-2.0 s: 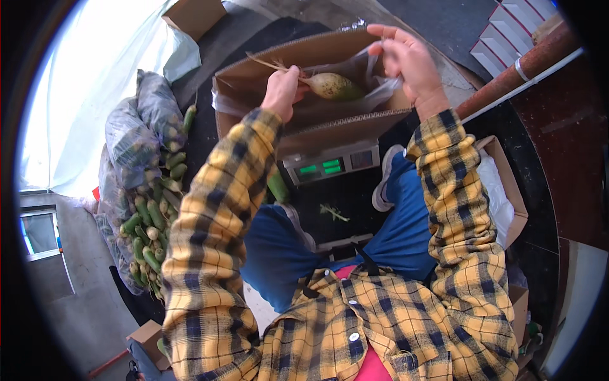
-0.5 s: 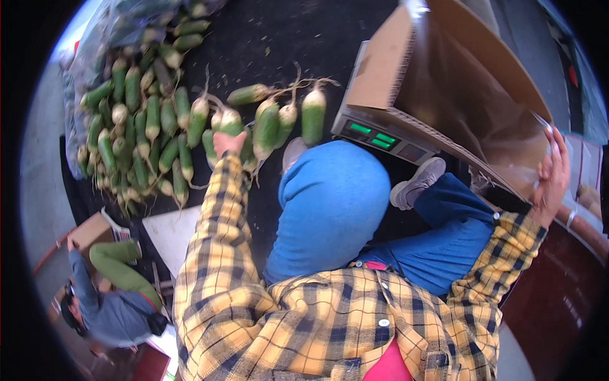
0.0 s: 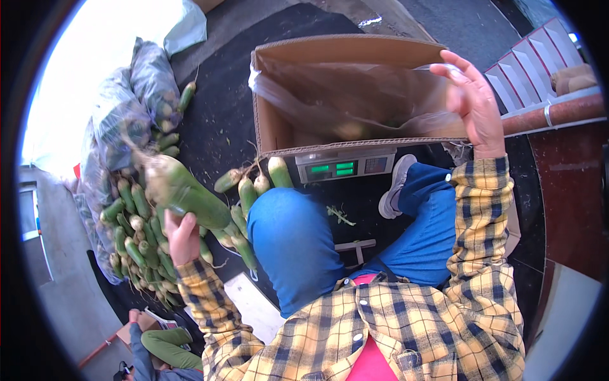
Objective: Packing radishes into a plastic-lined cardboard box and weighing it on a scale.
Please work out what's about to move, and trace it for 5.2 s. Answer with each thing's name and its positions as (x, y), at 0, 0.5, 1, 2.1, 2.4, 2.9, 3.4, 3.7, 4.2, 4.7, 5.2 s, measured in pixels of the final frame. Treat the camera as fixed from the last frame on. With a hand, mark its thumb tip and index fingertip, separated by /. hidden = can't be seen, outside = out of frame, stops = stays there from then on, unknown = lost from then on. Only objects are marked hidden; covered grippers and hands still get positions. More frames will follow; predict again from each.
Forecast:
green and white radish: (186, 191) (362, 79) (325, 113) (325, 113) (325, 113) (325, 113) (325, 113) hidden hidden hidden hidden
green and white radish: hidden hidden hidden (236, 213) (198, 200) (366, 101) (368, 117) hidden hidden hidden hidden
green and white radish: hidden hidden hidden (223, 218) (223, 218) (223, 218) (223, 218) (223, 218) (223, 218) (227, 219) (213, 228)
left hand: (195, 214)/(185, 189) (353, 108)/(353, 61) (277, 75)/(276, 54) (233, 223)/(233, 225) (169, 238)/(175, 242) (359, 84)/(346, 82) (255, 78)/(259, 63) (206, 221)/(198, 219) (226, 235)/(225, 236) (218, 200)/(215, 206) (186, 229)/(190, 225)
right hand: (456, 72)/(445, 56) (461, 69)/(446, 59) (445, 72)/(429, 59) (455, 65)/(441, 53) (453, 76)/(441, 64) (437, 76)/(426, 63) (447, 72)/(435, 59) (448, 66)/(434, 52) (464, 61)/(451, 49) (468, 70)/(461, 57) (454, 65)/(443, 53)

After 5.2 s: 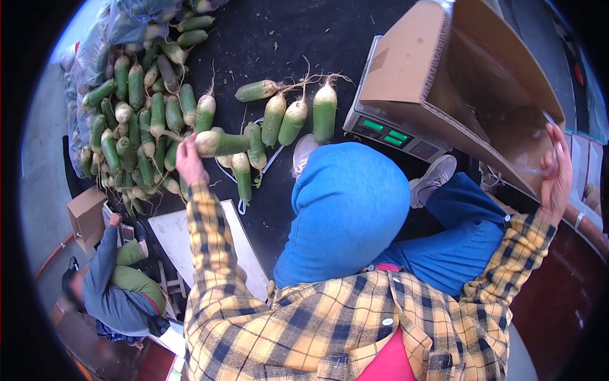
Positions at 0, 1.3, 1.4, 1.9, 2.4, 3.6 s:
green and white radish: (222, 144) (461, 99) stops
pair of green and white radishes: (266, 106) (266, 106) (266, 106) (260, 98) (235, 116) (500, 93)
left hand: (188, 137)/(193, 133) (232, 121)/(226, 118) (246, 141)/(239, 137) (287, 94)/(286, 90) (203, 113)/(205, 110) (519, 65)/(513, 70)
right hand: (559, 144)/(554, 124) (556, 142)/(550, 122) (554, 141)/(549, 121) (555, 139)/(550, 119) (556, 138)/(549, 117) (544, 131)/(534, 117)

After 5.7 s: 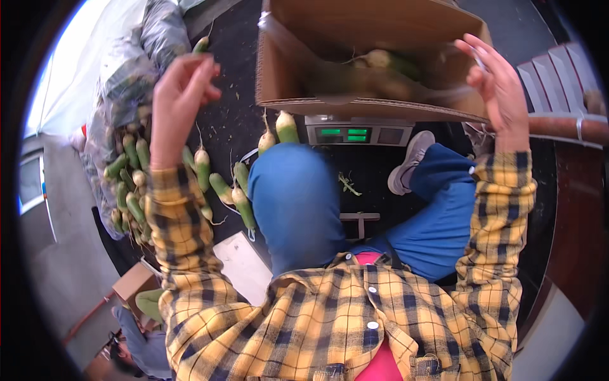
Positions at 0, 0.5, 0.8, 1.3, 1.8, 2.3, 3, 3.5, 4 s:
green and white radish: (266, 143) (270, 153) (264, 162) (212, 159) (362, 16) (337, 58) hidden hidden hidden
green and white radish: (244, 209) (244, 209) (244, 209) (244, 209) (244, 209) (244, 209) (238, 204) (238, 222) (176, 153)
left hand: (208, 63)/(211, 61) (269, 136)/(263, 137) (260, 141)/(256, 143) (175, 181)/(180, 172) outside (160, 66)/(171, 57) (237, 188)/(234, 187) (231, 208)/(229, 209) (117, 188)/(120, 182)
right hand: (482, 49)/(468, 38) (489, 38)/(473, 28) (483, 38)/(468, 28) (476, 45)/(463, 34) (465, 50)/(453, 39) (470, 43)/(458, 31) (491, 40)/(476, 28) (491, 38)/(476, 26) (471, 49)/(458, 38)

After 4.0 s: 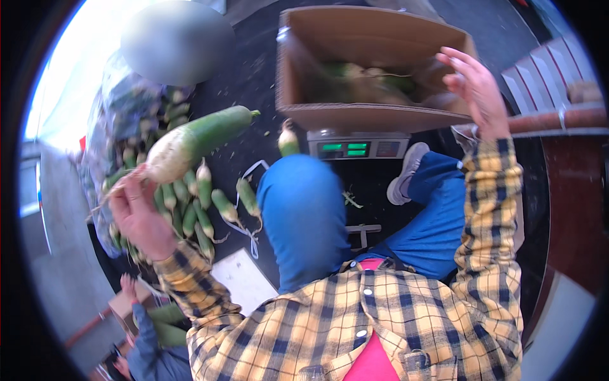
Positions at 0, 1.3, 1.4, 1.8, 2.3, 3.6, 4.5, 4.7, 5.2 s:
green and white radish: (288, 143) (288, 143) (288, 143) (290, 145) (234, 157) (403, 75) stops
green and white radish: (248, 197) (248, 197) (248, 197) (248, 197) (248, 197) (248, 197) (227, 186) (136, 165) (354, 62)
left hand: (129, 180)/(132, 174) (260, 188)/(256, 189) (277, 179)/(270, 179) (300, 141)/(280, 141) (226, 158)/(220, 156) (221, 196)/(217, 197) (233, 188)/(218, 185) (156, 165)/(131, 155) (351, 51)/(330, 46)
right hand: (456, 59)/(445, 51) (466, 51)/(454, 43) (468, 49)/(456, 41) (471, 49)/(459, 40) (473, 51)/(461, 42) (469, 51)/(457, 40) (464, 54)/(453, 44) (459, 57)/(449, 48) (452, 55)/(441, 47)

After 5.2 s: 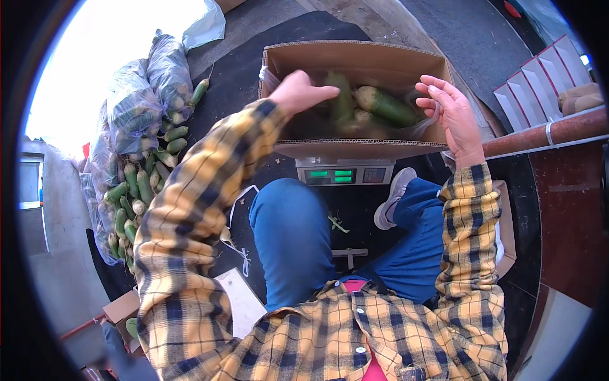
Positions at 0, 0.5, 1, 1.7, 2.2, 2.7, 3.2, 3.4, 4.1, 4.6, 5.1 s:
green and white radish: (339, 96) (331, 106) (331, 106) (331, 106) hidden hidden hidden hidden hidden hidden hidden
green and white radish: (215, 227) (215, 227) (221, 226) (221, 214) (377, 97) (318, 127) hidden hidden hidden hidden hidden
green and white radish: (196, 205) (196, 205) (196, 205) (196, 205) (196, 205) (196, 205) (196, 205) (196, 205) (199, 197) (241, 226) (243, 218)
left hand: (335, 87)/(317, 81) (205, 221)/(202, 220) (230, 234)/(217, 239) (223, 225)/(220, 217) (347, 100)/(362, 71) (326, 109)/(321, 97) (187, 96)/(188, 82) (188, 214)/(181, 212) (204, 198)/(189, 198) (252, 225)/(235, 208) (247, 219)/(227, 215)
right hand: (433, 85)/(423, 78) (438, 80)/(429, 72) (457, 77)/(449, 69) (449, 85)/(441, 76) (437, 88)/(429, 81) (435, 87)/(424, 79) (441, 83)/(431, 75) (438, 83)/(430, 72) (480, 79)/(477, 69) (475, 74)/(471, 63) (469, 72)/(462, 62)

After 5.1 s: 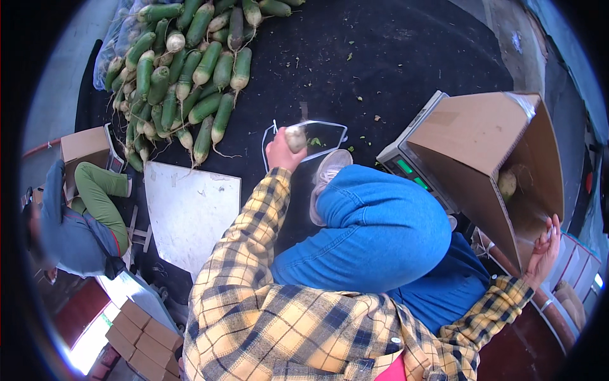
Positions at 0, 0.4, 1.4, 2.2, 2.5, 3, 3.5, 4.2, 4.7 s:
green and white radish: (294, 140) (282, 125) (491, 147) (494, 145) (494, 145) (494, 145) (494, 145) (494, 145) hidden
green and white radish: (242, 69) (242, 69) (242, 69) (242, 69) (242, 69) (242, 69) (235, 78) (319, 138) (537, 187)
white plastic strap: (309, 123) (309, 123) (309, 123) (309, 123) (284, 114) (300, 120) (300, 120) (300, 120) hidden
left hand: (305, 149)/(286, 128) (280, 126)/(269, 111) (512, 175)/(533, 136) (287, 174)/(276, 165) (258, 152)/(254, 151) (242, 108)/(233, 102) (245, 100)/(244, 103) (279, 139)/(277, 149) (559, 186)/(545, 174)
right hand: (556, 230)/(557, 217) (551, 223)/(552, 209) (541, 216)/(540, 204) (546, 218)/(546, 206) (553, 227)/(553, 214) (556, 236)/(556, 225) (553, 231)/(553, 220) (547, 223)/(546, 211) (544, 221)/(544, 210)

